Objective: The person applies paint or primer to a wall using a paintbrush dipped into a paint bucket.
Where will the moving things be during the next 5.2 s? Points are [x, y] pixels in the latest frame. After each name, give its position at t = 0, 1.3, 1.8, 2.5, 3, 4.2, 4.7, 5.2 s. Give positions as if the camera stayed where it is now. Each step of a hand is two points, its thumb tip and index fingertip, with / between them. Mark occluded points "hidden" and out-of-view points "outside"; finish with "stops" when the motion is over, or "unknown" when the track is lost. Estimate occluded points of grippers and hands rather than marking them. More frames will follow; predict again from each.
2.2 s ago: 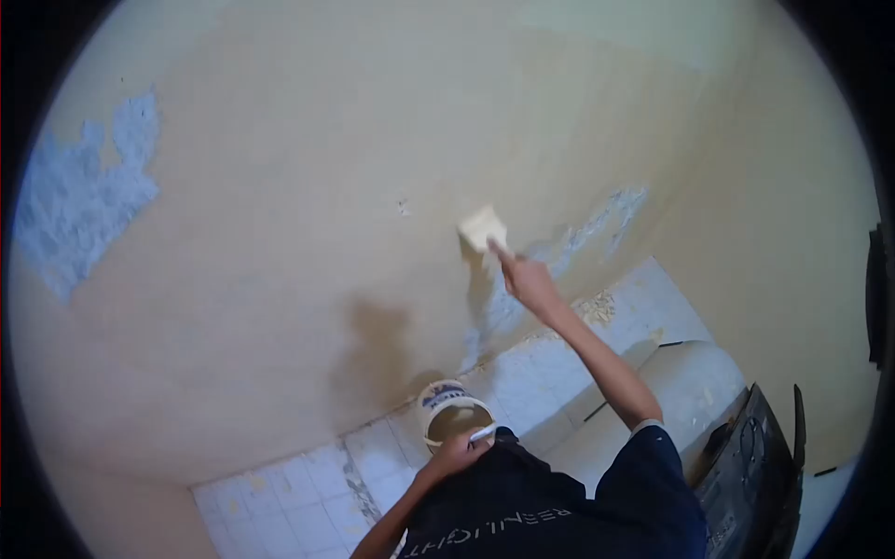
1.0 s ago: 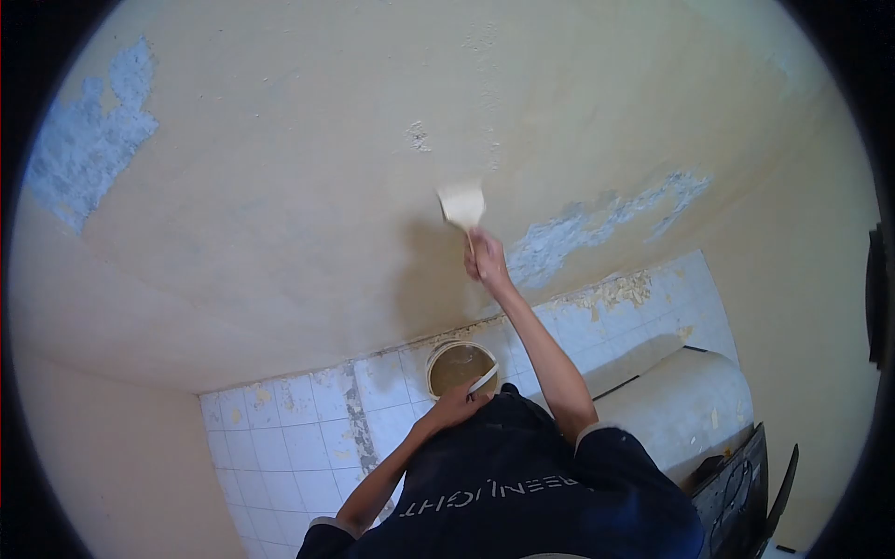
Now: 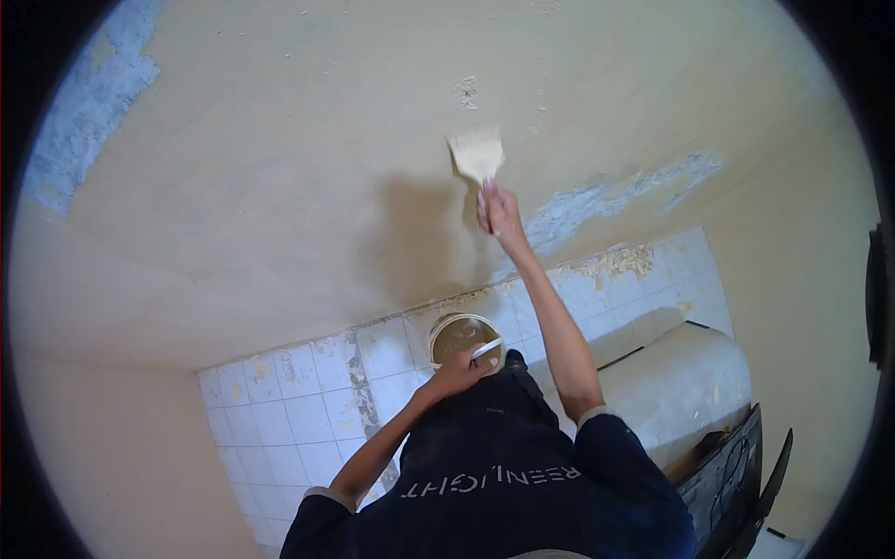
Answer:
wide cream paintbrush: [480, 159] [565, 201] [544, 186] [629, 80] [594, 144] [552, 161] [575, 151] [612, 64]
small white paint bucket: [466, 345] [471, 344] [492, 342] [497, 338] [510, 330] [506, 327] [504, 335] [518, 331]
left hand: [495, 362]/[489, 346] [499, 365]/[497, 348] [517, 367]/[511, 351] [527, 361]/[519, 344] [543, 363]/[532, 345] [531, 354]/[524, 338] [532, 359]/[523, 344] [536, 350]/[529, 336]
right hand: [489, 180]/[486, 210] [580, 218]/[563, 240] [555, 228]/[548, 193] [624, 138]/[633, 95] [613, 179]/[607, 163] [562, 176]/[559, 216] [586, 169]/[579, 202] [622, 87]/[607, 119]

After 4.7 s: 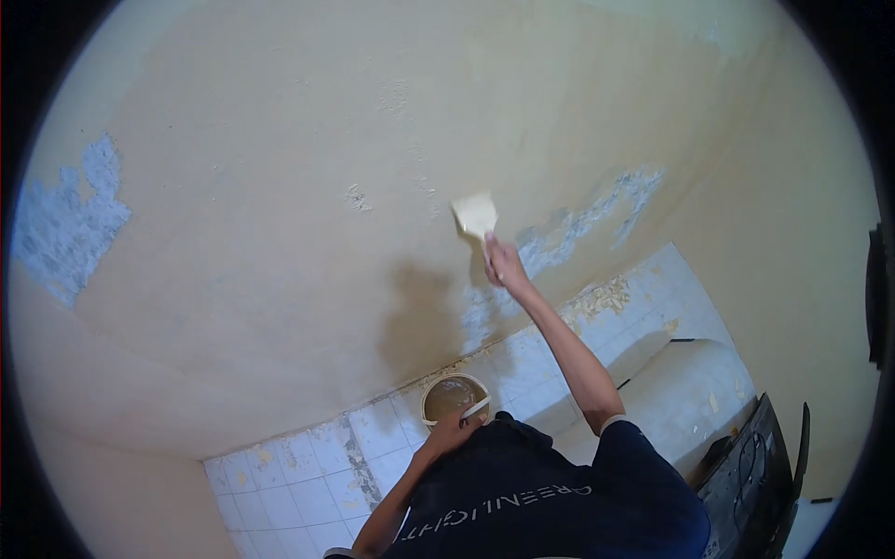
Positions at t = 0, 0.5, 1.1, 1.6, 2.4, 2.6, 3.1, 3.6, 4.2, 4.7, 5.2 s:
wide cream paintbrush: [478, 219] [476, 130] [469, 389] [457, 401] [457, 402] [468, 407] [463, 407] [451, 405] [451, 400] [459, 388] [485, 347]
left hand: [483, 419]/[476, 407] [484, 410]/[480, 398] [496, 432]/[488, 407] [499, 439]/[487, 408] [496, 441]/[485, 413] [498, 440]/[487, 412] [494, 441]/[483, 425] [493, 439]/[482, 418] [492, 441]/[483, 413] [482, 435]/[470, 403] [488, 424]/[483, 412]
right hand: [491, 233]/[493, 265] [488, 149]/[486, 184] [495, 388]/[487, 385] [472, 403]/[470, 402] [473, 405]/[471, 401] [479, 406]/[475, 400] [475, 405]/[472, 399] [461, 405]/[458, 402] [461, 409]/[461, 408] [487, 386]/[473, 381] [511, 360]/[495, 365]

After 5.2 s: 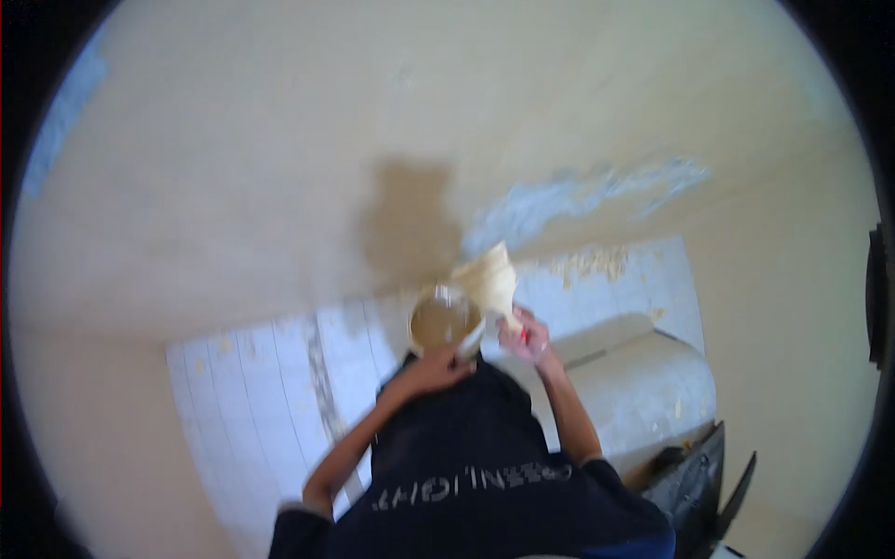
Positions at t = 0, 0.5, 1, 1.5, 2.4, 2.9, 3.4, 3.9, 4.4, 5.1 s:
wide cream paintbrush: [492, 285] [683, 19] outside [650, 1] [623, 1] [591, 90] [530, 171] [571, 104] [552, 111] [684, 100]
small white paint bucket: [446, 321] [446, 328] [437, 330] [447, 328] [461, 332] stops
left hand: [473, 370]/[468, 353] [468, 367]/[463, 341] [462, 366]/[454, 340] [472, 367]/[465, 346] [483, 379]/[477, 359] [487, 381]/[478, 360] [487, 382]/[484, 351] [488, 388]/[488, 359] [487, 385]/[484, 355] [487, 380]/[485, 351]
right hand: [517, 309]/[497, 308] [694, 93]/[712, 64] [648, 58]/[670, 22] [653, 70]/[668, 35] [623, 64]/[634, 25] [605, 154]/[603, 123] [541, 211]/[537, 184] [600, 124]/[588, 115] [545, 156]/[561, 123] [668, 148]/[697, 118]

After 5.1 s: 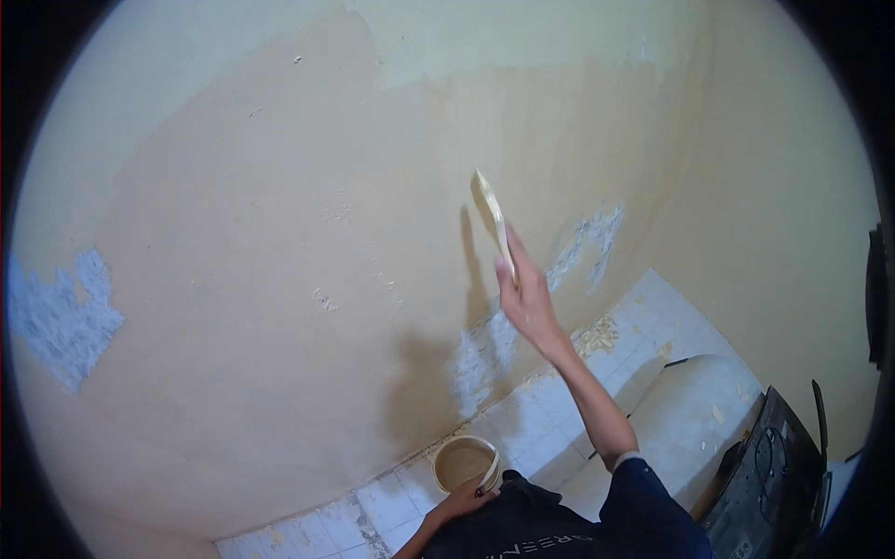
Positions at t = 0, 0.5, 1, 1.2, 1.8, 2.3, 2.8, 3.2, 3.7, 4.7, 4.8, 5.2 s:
wide cream paintbrush: [494, 214] [466, 144] [476, 255] [481, 157] [477, 322] [455, 95] [474, 356] [451, 107] [465, 106] [445, 347] [477, 388] [539, 452]
small white paint bucket: [466, 467] [465, 469] [471, 466] [476, 465] [472, 466] [470, 471] [456, 481] [460, 472] [492, 441] [470, 448] [457, 453] [421, 482]
left hand: [498, 492]/[491, 470] [496, 499]/[488, 483] [500, 495]/[492, 478] [505, 495]/[499, 478] [504, 493]/[496, 472] [497, 502]/[491, 485] [476, 510]/[473, 487] [482, 498]/[476, 477] [517, 452]/[507, 441] [503, 454]/[488, 440] [492, 467]/[482, 453] [453, 490]/[447, 471]
right hand: [503, 258]/[511, 219] [498, 182]/[479, 146] [505, 281]/[485, 252] [512, 207]/[496, 170] [492, 333]/[481, 323] [468, 130]/[462, 97] [486, 379]/[480, 359] [472, 147]/[471, 112] [486, 159]/[483, 115] [469, 376]/[455, 354] [489, 400]/[483, 385] [541, 463]/[547, 464]

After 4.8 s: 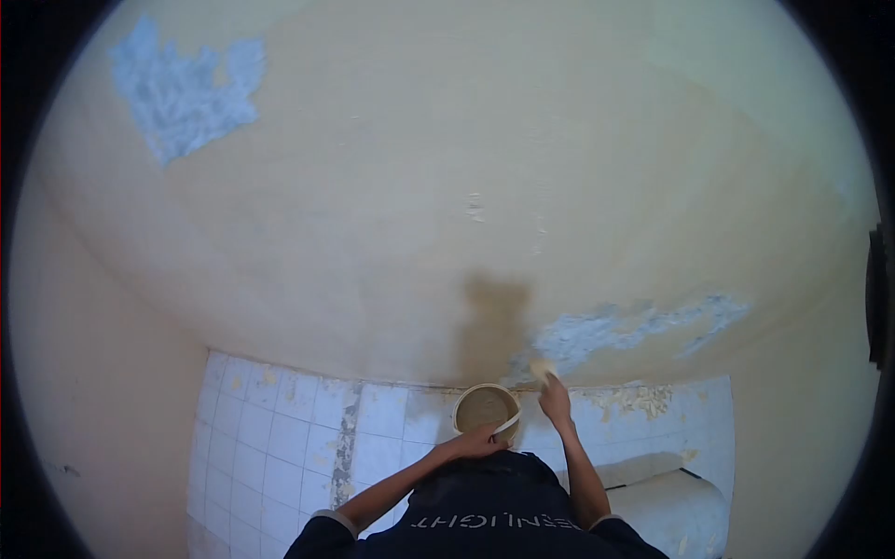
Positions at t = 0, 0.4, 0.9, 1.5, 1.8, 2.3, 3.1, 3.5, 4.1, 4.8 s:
wide cream paintbrush: [541, 372] [542, 461] [494, 395] [456, 419] [455, 417] [453, 424] [457, 426] stops
small white paint bucket: [487, 415] [439, 420] [448, 422] [449, 421] [447, 426] stops
left hand: [506, 448]/[505, 430] [461, 446]/[467, 425] [453, 473]/[467, 448] [452, 480]/[464, 456] [452, 484]/[462, 461] [448, 488]/[458, 466] stops
right hand: [544, 389]/[548, 372] [536, 471]/[540, 475] [503, 417]/[508, 418] [460, 436]/[464, 429] [452, 433]/[457, 429] [451, 439]/[454, 435] [451, 444]/[457, 437] [454, 442]/[460, 437] [456, 440]/[461, 438] [457, 444]/[468, 441]

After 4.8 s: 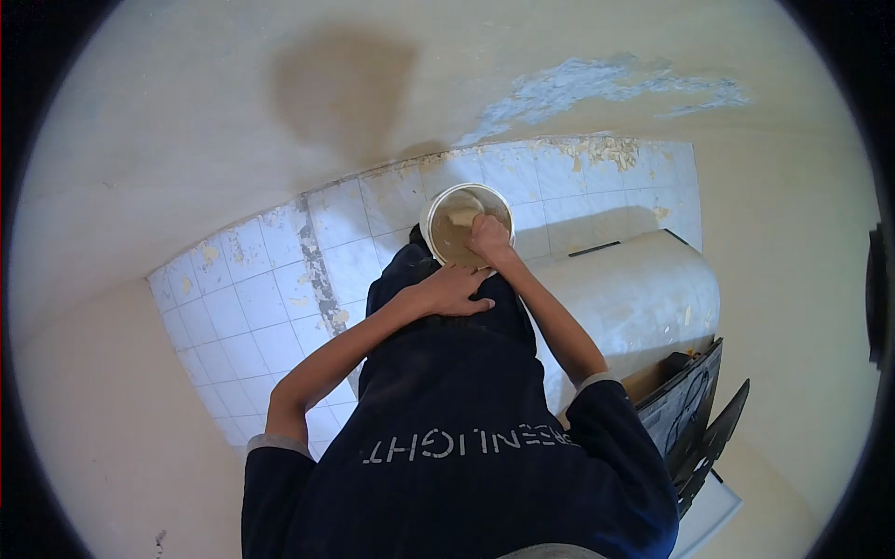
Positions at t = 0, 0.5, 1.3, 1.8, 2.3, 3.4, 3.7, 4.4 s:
wide cream paintbrush: [466, 217] [465, 215] [461, 213] [499, 224] [688, 84] hidden hidden hidden
small white paint bucket: [467, 226] [468, 230] [465, 230] [453, 221] [469, 216] [445, 203] [440, 204] [432, 214]
left hand: [492, 305]/[494, 267] [491, 307]/[494, 268] [490, 307]/[493, 265] [486, 294]/[488, 242] [491, 259]/[488, 243] [453, 228]/[461, 198] [454, 228]/[457, 198] [456, 239]/[453, 214]
right hand: [467, 234]/[477, 225] [473, 233]/[474, 220] [473, 231]/[473, 219] [526, 260]/[518, 242] [687, 152]/[686, 111] unknown

